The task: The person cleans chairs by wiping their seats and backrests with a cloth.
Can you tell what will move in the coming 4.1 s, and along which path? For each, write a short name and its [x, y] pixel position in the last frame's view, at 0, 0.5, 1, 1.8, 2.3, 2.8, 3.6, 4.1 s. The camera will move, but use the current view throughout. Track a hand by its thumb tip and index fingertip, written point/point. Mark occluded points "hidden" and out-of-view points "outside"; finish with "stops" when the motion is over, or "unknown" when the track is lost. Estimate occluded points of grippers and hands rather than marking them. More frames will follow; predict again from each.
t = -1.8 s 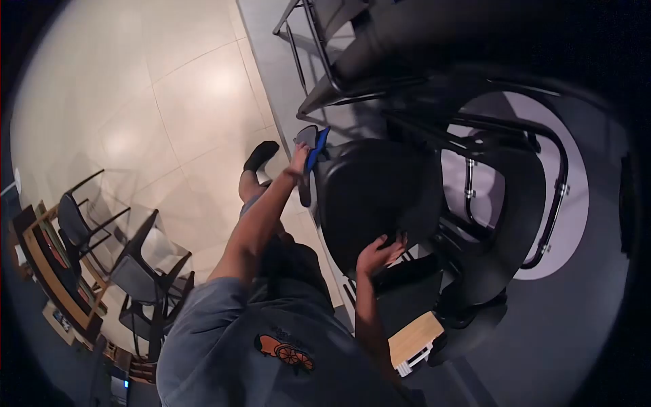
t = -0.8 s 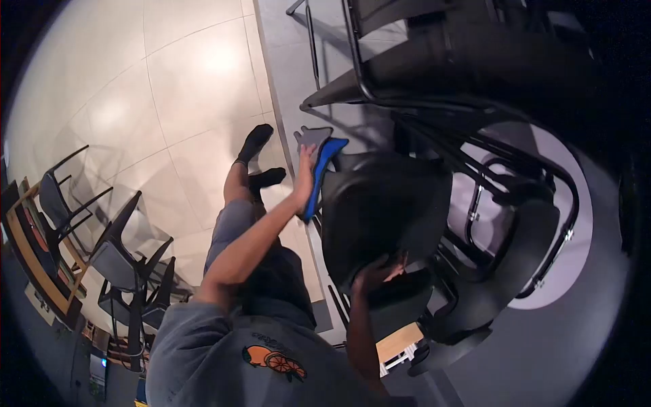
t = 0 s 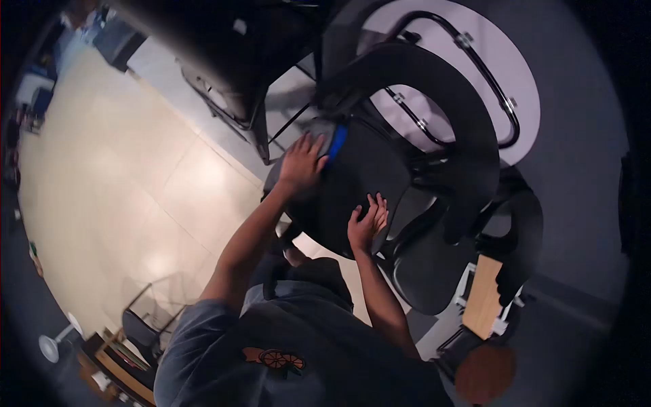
gray and blue cleaning cloth: [320, 142] [340, 133] [351, 148] [362, 188] [350, 186] [357, 192] [373, 194] [389, 134]
left hand: [324, 156]/[318, 135] [345, 138]/[334, 128] [344, 159]/[351, 141] [337, 176]/[343, 172] [342, 158]/[345, 159] [332, 163]/[352, 170] [348, 162]/[373, 159] [330, 172]/[339, 149]
right hand: [359, 210]/[370, 196] [360, 209]/[372, 197] [358, 208]/[371, 196] [372, 191]/[368, 192] [363, 200]/[364, 199] [377, 218]/[374, 209] [411, 214]/[415, 201] [385, 153]/[396, 139]

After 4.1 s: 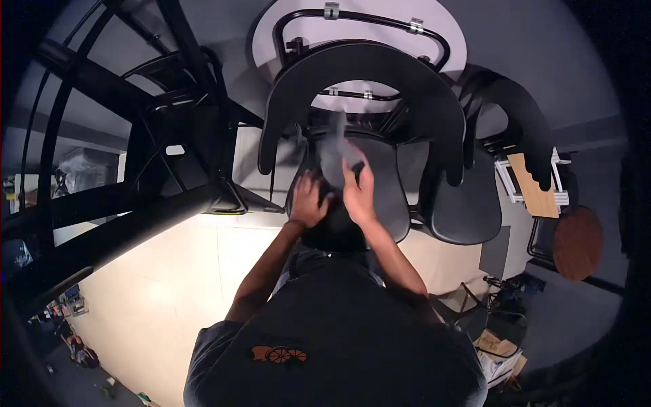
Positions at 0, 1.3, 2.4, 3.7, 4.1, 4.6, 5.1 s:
gray and blue cleaning cloth: [336, 151] [284, 106] [289, 72] [446, 144] [441, 115] [441, 115] [414, 76]
left hand: [326, 195]/[318, 173] [335, 199]/[330, 174] stops
right hand: [345, 165]/[345, 146] [280, 111]/[284, 96] [297, 67]/[301, 56] [440, 165]/[445, 141] [445, 140]/[441, 117] [444, 136]/[440, 126] [418, 89]/[414, 83]

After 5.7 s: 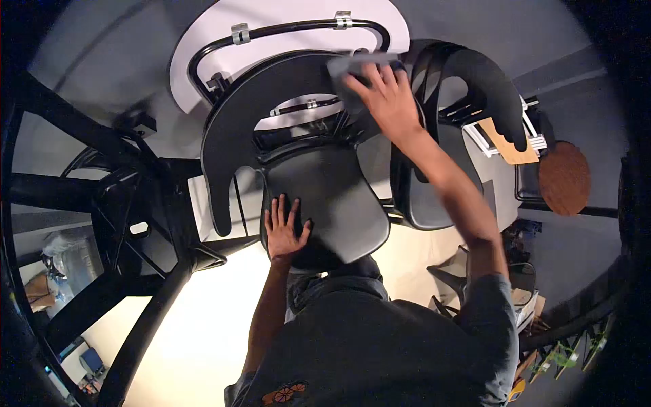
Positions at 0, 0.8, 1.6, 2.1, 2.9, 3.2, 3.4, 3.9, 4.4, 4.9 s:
gray and blue cleaning cloth: [361, 77] [274, 97] [212, 198] [224, 218] [252, 106] [227, 152] [256, 171] [252, 172] [236, 96] [238, 120]
right hand: [367, 95]/[350, 79] [274, 113]/[277, 92] [225, 198]/[204, 182] [224, 218]/[219, 199] [246, 119]/[249, 100] [228, 166]/[228, 147] [254, 165]/[261, 149] [250, 170]/[258, 155] [237, 107]/[243, 85] [240, 127]/[241, 106]

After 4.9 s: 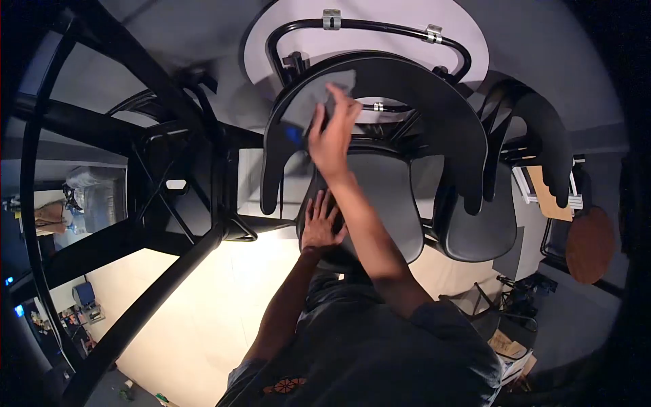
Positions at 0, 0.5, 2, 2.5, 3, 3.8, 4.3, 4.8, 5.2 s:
gray and blue cleaning cloth: [313, 104] [295, 124] [326, 94] [332, 85] [433, 186] [441, 118] [467, 117] [470, 181] [473, 184]
left hand: [344, 228]/[338, 202] [345, 226]/[339, 200] [349, 224]/[341, 197] [349, 223]/[342, 197] [349, 222]/[343, 199] [456, 134]/[438, 110] [489, 146]/[475, 109] [484, 200]/[476, 166] [487, 204]/[481, 170]
right hand: [313, 112]/[320, 91] [295, 129]/[302, 108] [332, 119]/[328, 96] [337, 100]/[328, 81] [437, 210]/[430, 197] [390, 226]/[396, 209] [388, 227]/[393, 208] [390, 225]/[394, 208] [391, 223]/[397, 206]

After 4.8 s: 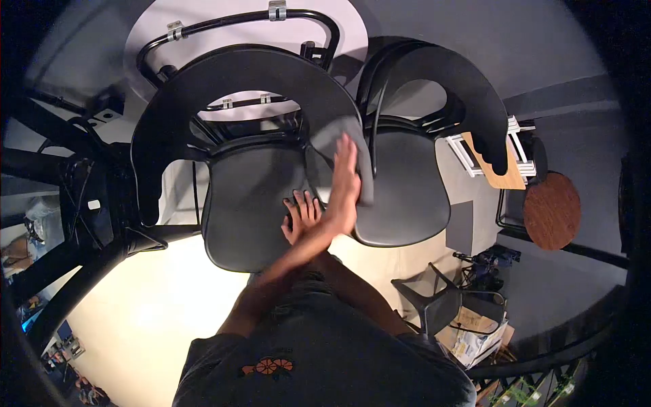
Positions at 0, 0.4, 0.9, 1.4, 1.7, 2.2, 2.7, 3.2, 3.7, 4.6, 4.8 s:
gray and blue cleaning cloth: [341, 158] [347, 160] [188, 104] [191, 77] [253, 81] [170, 100] [152, 187] [148, 216] [156, 135] [179, 146] [131, 145]
left hand: [359, 177]/[351, 140] [367, 181]/[358, 142] [232, 105]/[205, 83] [232, 84]/[202, 63] [288, 89]/[255, 64] [193, 125]/[185, 90] [177, 207]/[162, 172] [185, 231]/[160, 199] [187, 158]/[163, 125] [207, 152]/[183, 128] [164, 155]/[134, 134]

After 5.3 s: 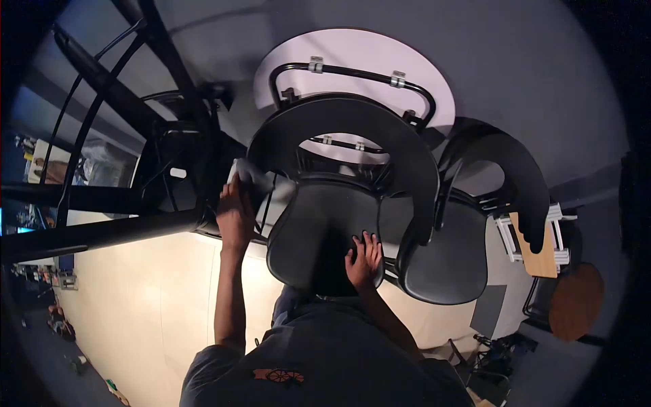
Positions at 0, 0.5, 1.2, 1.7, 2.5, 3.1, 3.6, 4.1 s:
gray and blue cleaning cloth: [247, 181] [347, 110] [371, 116] [246, 189] [313, 215] [286, 170] [245, 202] [244, 195]
left hand: [246, 193]/[238, 173] [363, 114]/[369, 97] [379, 118]/[382, 103] [247, 197]/[239, 184] [291, 229]/[290, 216] [309, 248]/[304, 229] [310, 244]/[306, 224] [308, 243]/[303, 222]
right hand: [351, 252]/[357, 238] [352, 250]/[358, 236] [352, 250]/[358, 237] [352, 251]/[357, 238] [313, 221]/[318, 215] [275, 184]/[282, 175] [259, 219]/[251, 200] [251, 217]/[237, 187]

